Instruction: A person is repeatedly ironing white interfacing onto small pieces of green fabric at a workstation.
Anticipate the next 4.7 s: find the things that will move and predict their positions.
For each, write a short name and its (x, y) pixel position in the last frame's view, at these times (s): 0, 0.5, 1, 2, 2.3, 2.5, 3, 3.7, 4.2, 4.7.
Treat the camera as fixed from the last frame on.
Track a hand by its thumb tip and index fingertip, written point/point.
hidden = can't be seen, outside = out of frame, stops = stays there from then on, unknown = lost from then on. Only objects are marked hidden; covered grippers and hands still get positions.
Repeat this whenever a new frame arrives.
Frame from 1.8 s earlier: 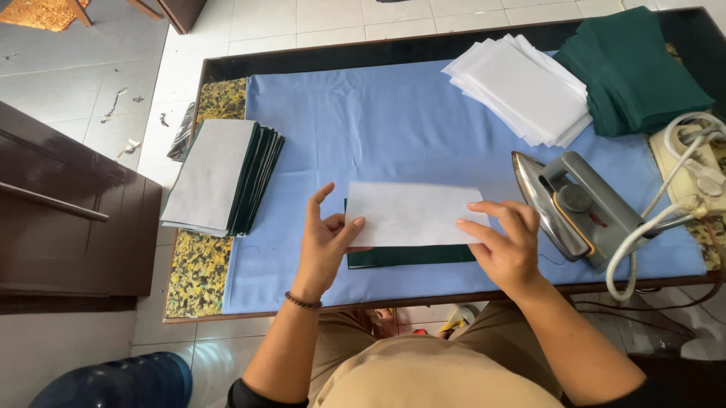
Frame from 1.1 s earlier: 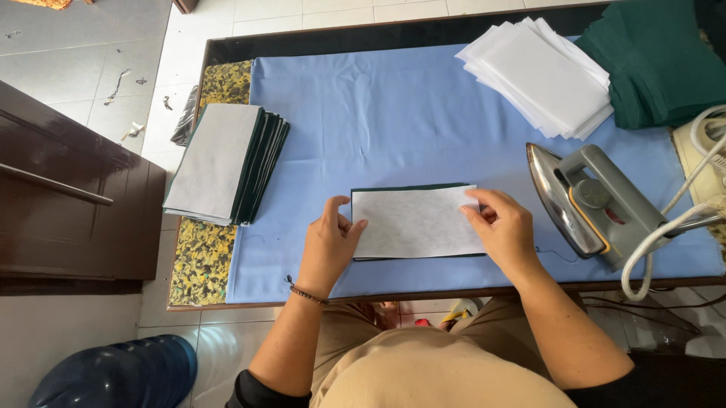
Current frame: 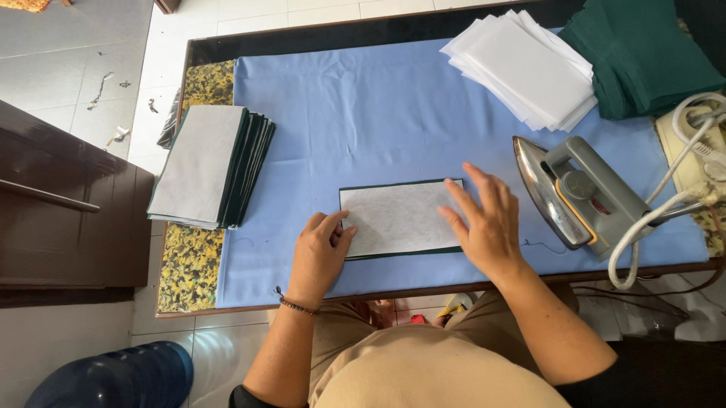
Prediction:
gray electric iron: (580, 197) (578, 194) (478, 202) (430, 217) (429, 217) (428, 217) (443, 204) (388, 226) (384, 229) (409, 234)
white interfacing sheet: (402, 219) (373, 241) stops
left hand: (352, 230)/(344, 215) (353, 230)/(347, 213) (350, 228)/(346, 214) (348, 231)/(343, 217) (348, 234)/(345, 217) (347, 234)/(343, 217) (346, 235)/(341, 214) (265, 244)/(259, 225) (265, 243)/(264, 235) (267, 244)/(264, 229)
right hand: (442, 205)/(447, 182) (559, 151)/(588, 147) (436, 190)/(458, 169) (396, 217)/(417, 201) (395, 217)/(416, 202) (394, 218)/(415, 201) (405, 200)/(429, 183) (349, 240)/(372, 217) (351, 248)/(368, 227) (373, 248)/(396, 226)

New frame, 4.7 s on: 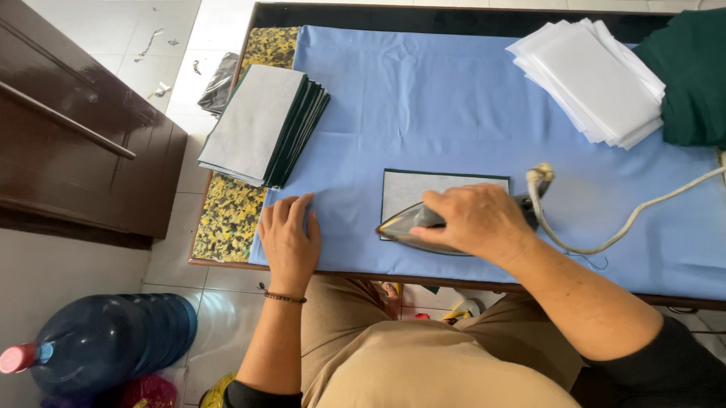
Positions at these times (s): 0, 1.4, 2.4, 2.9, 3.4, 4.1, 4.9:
gray electric iron: (454, 224) (455, 197) (504, 192) (451, 225) (442, 208) (438, 191) (505, 217)
left hand: (310, 212)/(309, 196) (388, 231)/(375, 196) (387, 230)/(383, 218) (345, 229)/(334, 216) (349, 226)/(347, 214) (372, 234)/(384, 230) (374, 232)/(386, 230)
right hand: (416, 233)/(443, 215) (410, 193)/(442, 180) (466, 181)/(502, 169) (412, 236)/(438, 218) (402, 215)/(426, 191) (398, 187)/(429, 173) (466, 219)/(495, 201)

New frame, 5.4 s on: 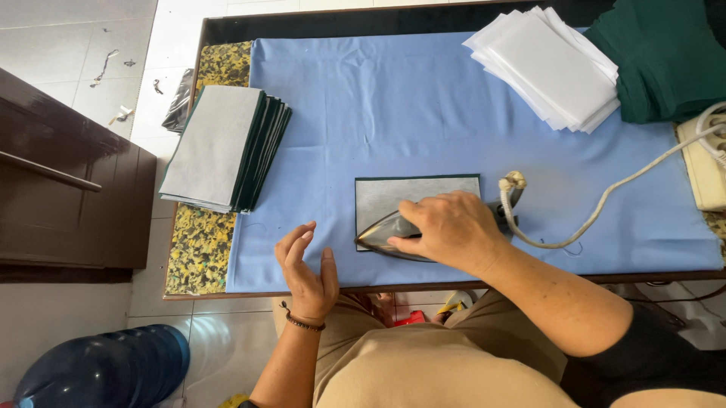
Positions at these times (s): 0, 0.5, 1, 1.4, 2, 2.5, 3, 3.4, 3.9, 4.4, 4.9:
gray electric iron: (431, 232) (411, 210) (404, 192) (407, 193) (407, 192) (446, 191) (456, 222) (420, 235) (455, 204) (544, 176) (544, 176)
left hand: (321, 248)/(312, 235) (336, 248)/(349, 247) (339, 249)/(354, 245) (349, 247)/(362, 240) (349, 246)/(362, 240) (348, 246)/(360, 242) (324, 244)/(327, 231) (330, 245)/(334, 234) (365, 245)/(365, 238) (375, 246)/(372, 233) (355, 262)/(352, 251)
right hand: (395, 243)/(413, 223) (374, 215)/(398, 197) (363, 191)/(391, 175) (362, 191)/(391, 177) (366, 195)/(391, 178) (401, 184)/(431, 168) (419, 231)/(445, 212) (383, 246)/(407, 228) (410, 194)/(441, 178) (567, 123)/(580, 105) (684, 90)/(675, 94)

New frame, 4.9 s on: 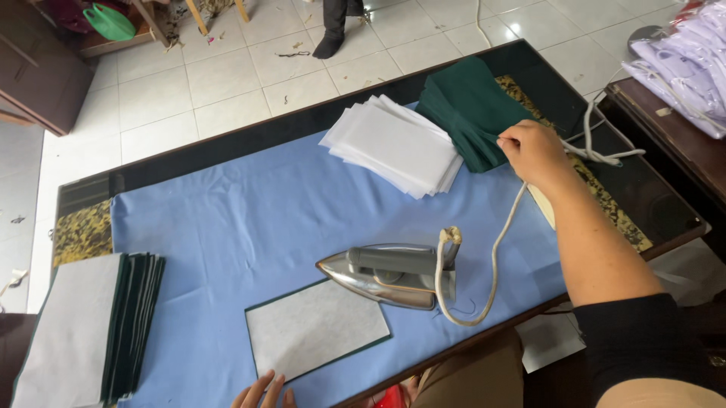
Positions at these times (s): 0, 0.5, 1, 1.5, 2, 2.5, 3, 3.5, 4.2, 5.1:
green fabric piece: (480, 108) (478, 105) (478, 108) (463, 107) (340, 393) (358, 313) (309, 280) (319, 314) (318, 319) (322, 322)
left hand: (286, 384)/(279, 373) (284, 384)/(281, 373) (283, 389)/(283, 381) (290, 378)/(274, 366) (325, 393)/(311, 389) (346, 321)/(339, 312) (252, 288)/(247, 278) (278, 366)/(287, 361) (289, 362)/(275, 335) (276, 379)/(275, 369)
right hand: (505, 140)/(501, 142) (505, 142)/(509, 127) (512, 124)/(516, 128) (470, 103)/(476, 104) (360, 310)/(348, 305) (381, 257)/(378, 255) (367, 240)/(358, 233) (390, 315)/(383, 321) (343, 340)/(329, 302) (421, 186)/(425, 163)

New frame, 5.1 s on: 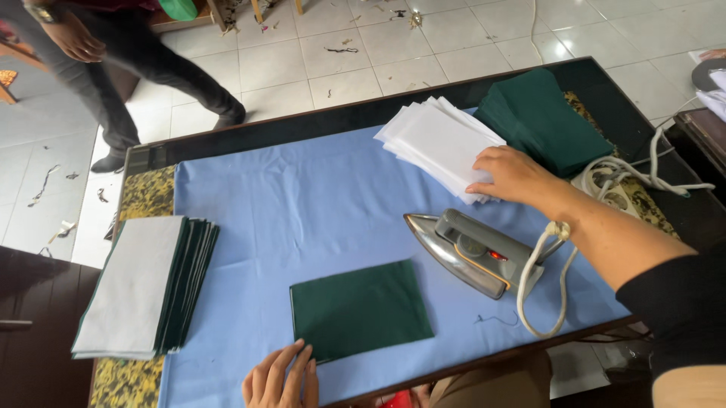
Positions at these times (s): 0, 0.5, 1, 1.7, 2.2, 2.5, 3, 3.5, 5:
gray electric iron: (473, 252) (473, 252) (473, 252) (473, 252) (473, 252) (473, 252) (473, 252) (473, 253) (364, 289)
white interfacing sheet: (447, 143) (447, 143) (453, 142) (374, 233) (340, 332) (341, 340) (334, 346) (272, 375) (272, 375)
left hand: (312, 359)/(311, 348) (313, 360)/(311, 353) (314, 357)/(316, 351) (279, 351)/(283, 323) (306, 329)/(290, 308) (307, 325)/(293, 308) (305, 328)/(293, 314) (304, 327)/(308, 310) (308, 338)/(291, 316)
right hand: (469, 192)/(475, 169) (478, 164)/(493, 168) (491, 150)/(494, 158) (437, 254)/(407, 245) (399, 325)/(383, 324) (409, 329)/(390, 332) (417, 319)/(401, 316) (445, 224)/(458, 215) (324, 288)/(339, 269)

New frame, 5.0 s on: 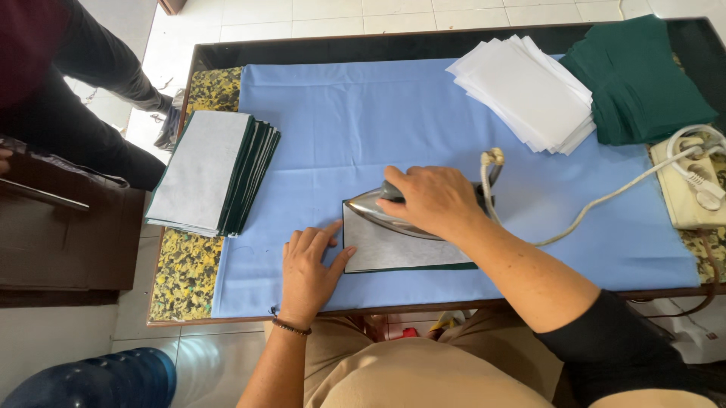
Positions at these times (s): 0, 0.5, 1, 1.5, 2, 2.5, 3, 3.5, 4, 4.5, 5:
gray electric iron: (417, 211) (402, 222) (394, 246) (395, 249) (427, 247) (459, 248) (390, 229) (387, 217) (395, 215) (447, 213) (464, 214)
left hand: (353, 249)/(341, 226) (337, 247)/(314, 214) (296, 248)/(271, 229) (294, 243)/(291, 228) (338, 250)/(348, 244) (336, 250)/(346, 243) (320, 247)/(307, 223) (350, 253)/(319, 218) (352, 258)/(339, 231) (351, 256)/(346, 238) (353, 255)/(347, 239)
right hand: (380, 202)/(397, 187) (362, 222)/(374, 203) (364, 260)/(378, 246) (363, 267)/(377, 249) (397, 262)/(410, 244) (429, 261)/(448, 246) (351, 235)/(371, 214) (348, 217)/(372, 204) (354, 214)/(378, 197) (407, 201)/(437, 191) (426, 195)/(456, 183)

